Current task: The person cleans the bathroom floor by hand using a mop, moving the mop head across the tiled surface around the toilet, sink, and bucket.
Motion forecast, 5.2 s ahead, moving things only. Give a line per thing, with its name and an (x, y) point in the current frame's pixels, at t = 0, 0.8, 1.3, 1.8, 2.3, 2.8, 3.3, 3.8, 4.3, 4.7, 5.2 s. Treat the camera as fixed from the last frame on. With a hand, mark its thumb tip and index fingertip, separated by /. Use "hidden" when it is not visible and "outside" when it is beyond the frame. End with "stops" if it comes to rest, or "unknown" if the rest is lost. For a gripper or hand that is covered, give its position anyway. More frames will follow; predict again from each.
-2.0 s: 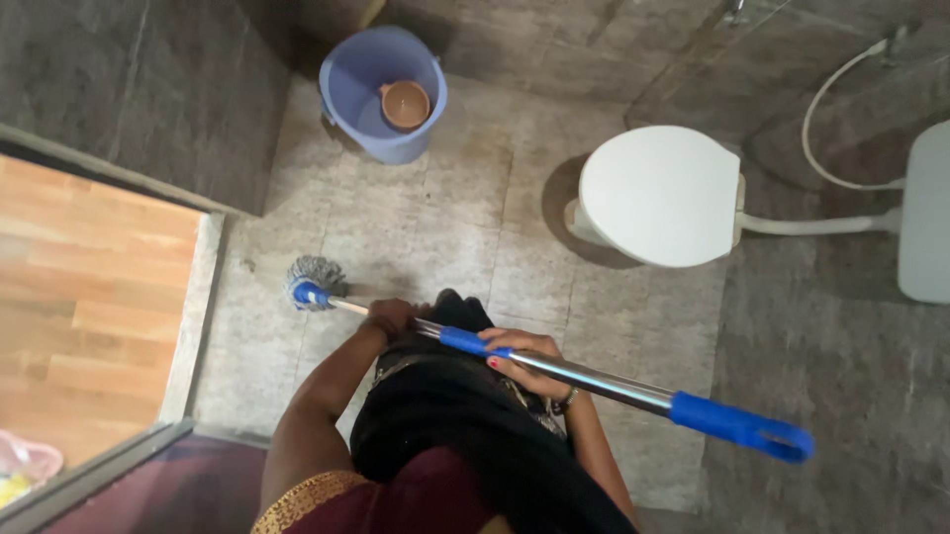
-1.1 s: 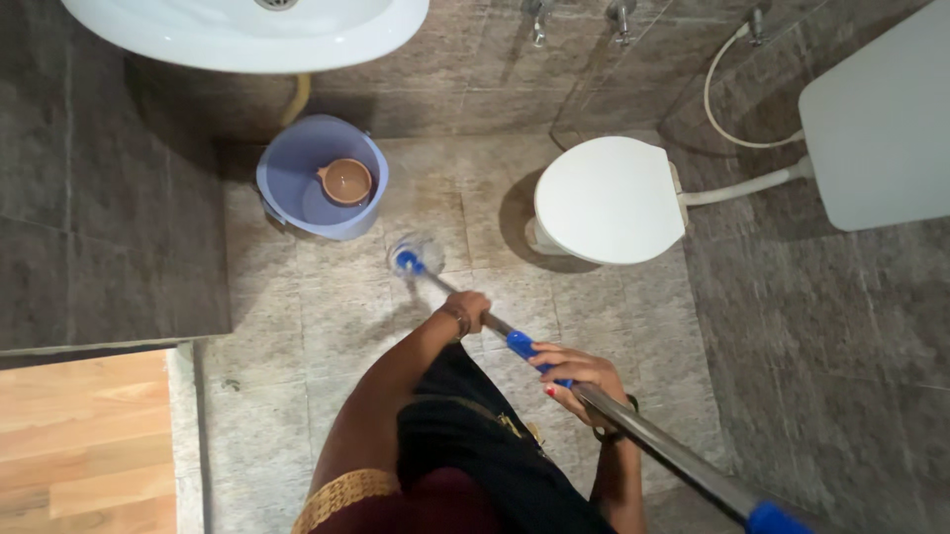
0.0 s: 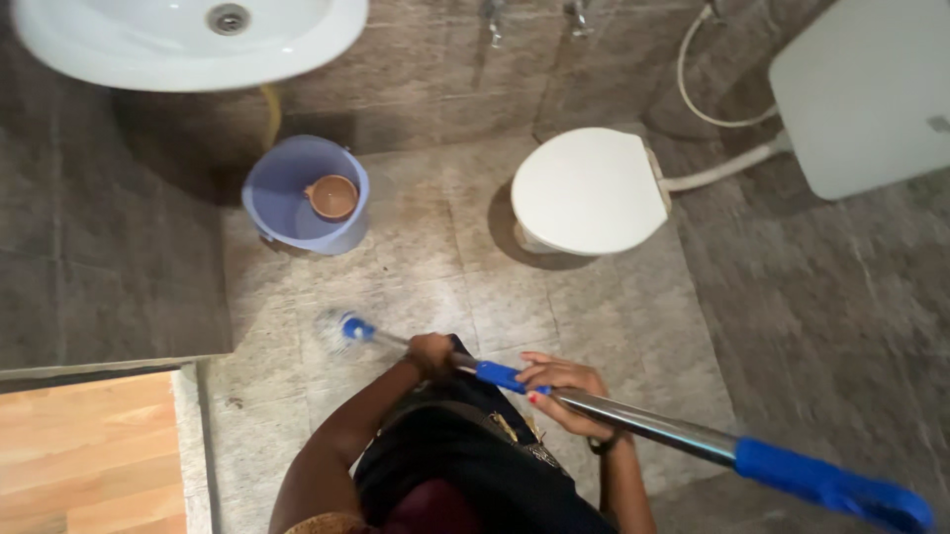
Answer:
mop with steel and blue handle: (499, 375) (587, 387) (555, 384) (662, 407) (516, 420) (476, 448) (535, 419) (465, 447) (436, 454) (470, 417) (431, 450)
left hand: (452, 368)/(448, 362) (539, 369)/(534, 364) (499, 378)/(493, 368) (595, 378)/(596, 370) (482, 419)/(476, 412) (430, 446)/(425, 439) (495, 387)/(496, 381) (437, 437)/(430, 431) (412, 454)/(407, 444) (434, 401)/(436, 395) (404, 440)/(404, 434)
right hand: (529, 398)/(528, 394) (628, 429)/(630, 416) (604, 416)/(598, 401) (696, 455)/(694, 427) (550, 465)/(539, 448) (503, 486)/(493, 479) (547, 504)/(544, 486) (488, 510)/(473, 491) (450, 504)/(425, 475) (476, 475)/(466, 457) (445, 503)/(429, 489)

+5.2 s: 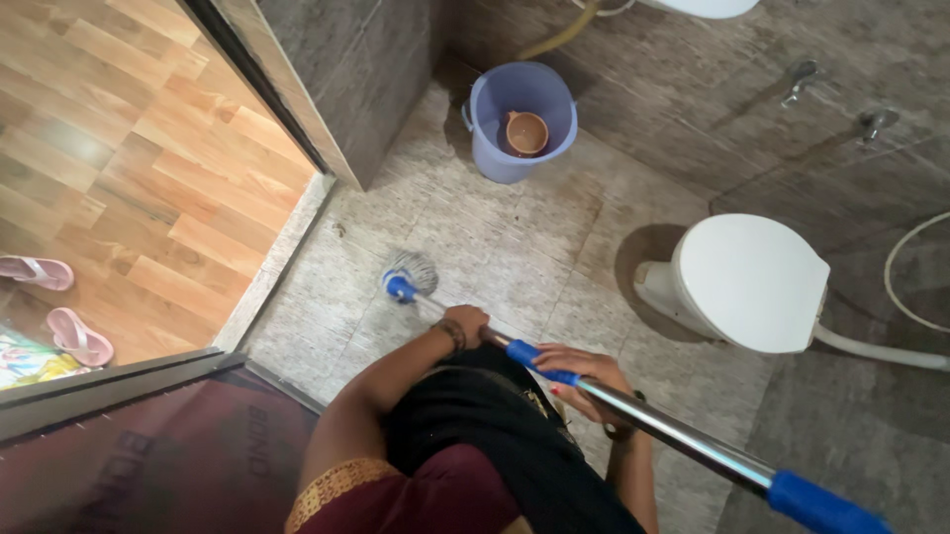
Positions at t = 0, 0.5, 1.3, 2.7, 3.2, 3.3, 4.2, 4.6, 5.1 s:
mop with steel and blue handle: (524, 355) (500, 353) (623, 366) (600, 363) (609, 365) (590, 365) (607, 373) (677, 384) (608, 349)
left hand: (481, 337)/(482, 332) (463, 332)/(461, 325) (583, 332)/(584, 329) (537, 335)/(537, 326) (562, 333)/(563, 327) (541, 338)/(541, 331) (532, 347)/(529, 338) (612, 339)/(614, 336) (548, 327)/(546, 321)
right hand: (553, 390)/(543, 372) (526, 381)/(517, 374) (643, 410)/(646, 403) (634, 399)/(631, 384) (635, 410)/(638, 390) (620, 409)/(622, 386) (647, 400)/(649, 380) (720, 424)/(729, 400) (664, 384)/(657, 363)

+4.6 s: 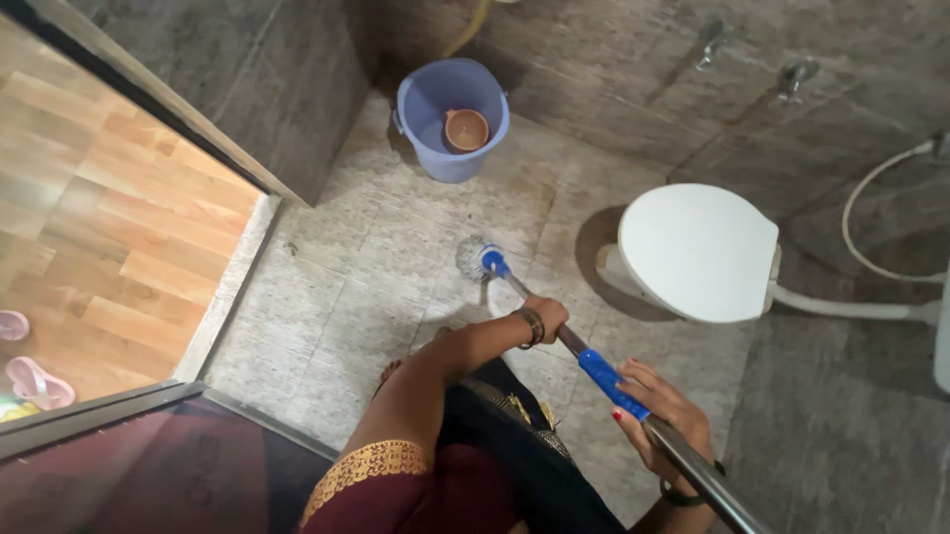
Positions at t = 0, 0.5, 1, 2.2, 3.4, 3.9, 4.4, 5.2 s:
mop with steel and blue handle: (600, 371) (532, 345) (466, 341) (519, 288) (550, 308) (488, 307) (513, 325) (612, 377)
left hand: (550, 332)/(553, 329) (485, 329)/(484, 323) (414, 346)/(417, 325) (484, 272)/(487, 264) (527, 290)/(529, 286) (462, 300)/(461, 290) (473, 307)/(470, 300) (550, 340)/(552, 342)
right hand: (616, 409)/(623, 384) (565, 376)/(557, 355) (496, 352)/(492, 335) (529, 302)/(529, 288) (542, 325)/(549, 311) (505, 328)/(505, 311) (541, 351)/(540, 335) (640, 396)/(656, 346)

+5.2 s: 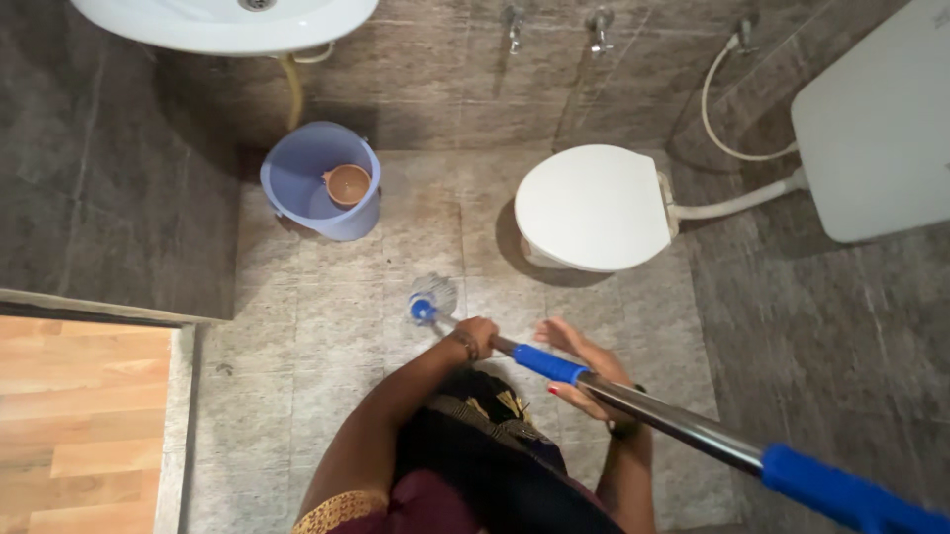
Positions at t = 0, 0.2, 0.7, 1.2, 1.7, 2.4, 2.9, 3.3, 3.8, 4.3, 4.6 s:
mop with steel and blue handle: (545, 363) (499, 362) (388, 397) (472, 385) (443, 392) (388, 414) (556, 416) (579, 409) (441, 395) (490, 406) (564, 409)
left hand: (490, 346)/(494, 346) (453, 361)/(453, 355) (354, 423)/(350, 411) (437, 369)/(438, 363) (421, 376)/(421, 366) (363, 419)/(354, 415) (496, 389)/(499, 384) (536, 377)/(539, 373) (412, 386)/(406, 381) (438, 394)/(437, 385) (513, 374)/(518, 370)
right hand: (550, 385)/(550, 329) (505, 382)/(490, 352) (395, 409)/(384, 390) (464, 427)/(451, 399) (424, 439)/(411, 404) (387, 444)/(377, 422) (572, 458)/(567, 424) (590, 460)/(585, 428) (464, 429)/(454, 417) (509, 435)/(503, 418) (585, 456)/(583, 433)

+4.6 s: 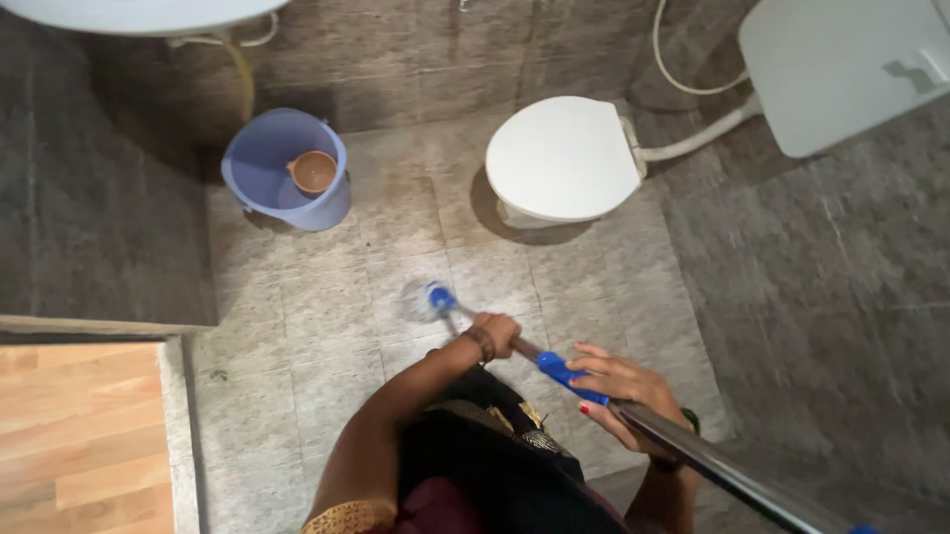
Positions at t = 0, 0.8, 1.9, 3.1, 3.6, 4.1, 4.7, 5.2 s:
mop with steel and blue handle: (558, 369) (463, 352) (486, 313) (431, 321) (566, 344) (466, 311) (411, 310) (451, 286)
left hand: (506, 347)/(511, 343) (433, 353)/(425, 344) (466, 295)/(472, 292) (394, 314)/(390, 309) (525, 313)/(529, 309) (435, 306)/(429, 297) (377, 307)/(371, 300) (436, 261)/(439, 256)
right hand: (581, 406)/(576, 385) (491, 378)/(482, 363) (466, 335)/(467, 314) (449, 336)/(446, 312) (577, 366)/(579, 348) (485, 333)/(480, 317) (415, 328)/(412, 311) (431, 320)/(431, 303)

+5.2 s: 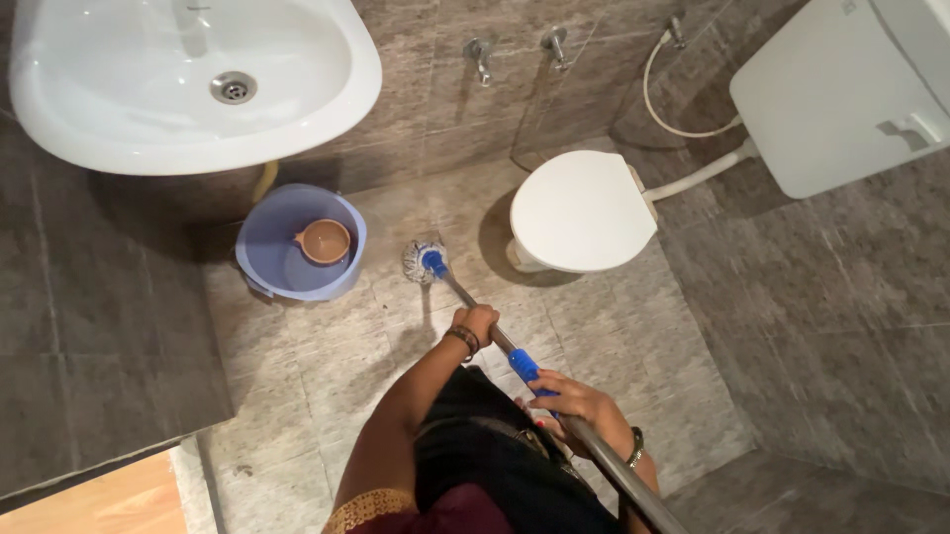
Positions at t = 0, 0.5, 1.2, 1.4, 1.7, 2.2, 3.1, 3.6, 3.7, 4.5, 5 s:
mop with steel and blue handle: (525, 366) (472, 406) (624, 428) (679, 442) (665, 429) (548, 416) (556, 449) (462, 480) (470, 472) (585, 401) (503, 440)
left hand: (490, 331)/(493, 326) (431, 389)/(428, 388) (552, 395)/(549, 386) (602, 397)/(607, 391) (593, 398)/(597, 392) (491, 407)/(486, 401) (508, 432)/(504, 422) (423, 478)/(411, 474) (425, 476)/(415, 471) (531, 367)/(531, 363) (464, 440)/(453, 434)
right hand: (536, 423)/(533, 404) (507, 450)/(496, 423) (681, 478)/(685, 444) (734, 494)/(740, 463) (727, 484)/(732, 460) (609, 455)/(599, 429) (596, 513)/(585, 490) (493, 528)/(477, 502) (501, 520)/(485, 496) (624, 472)/(619, 454) (552, 473)/(531, 453)

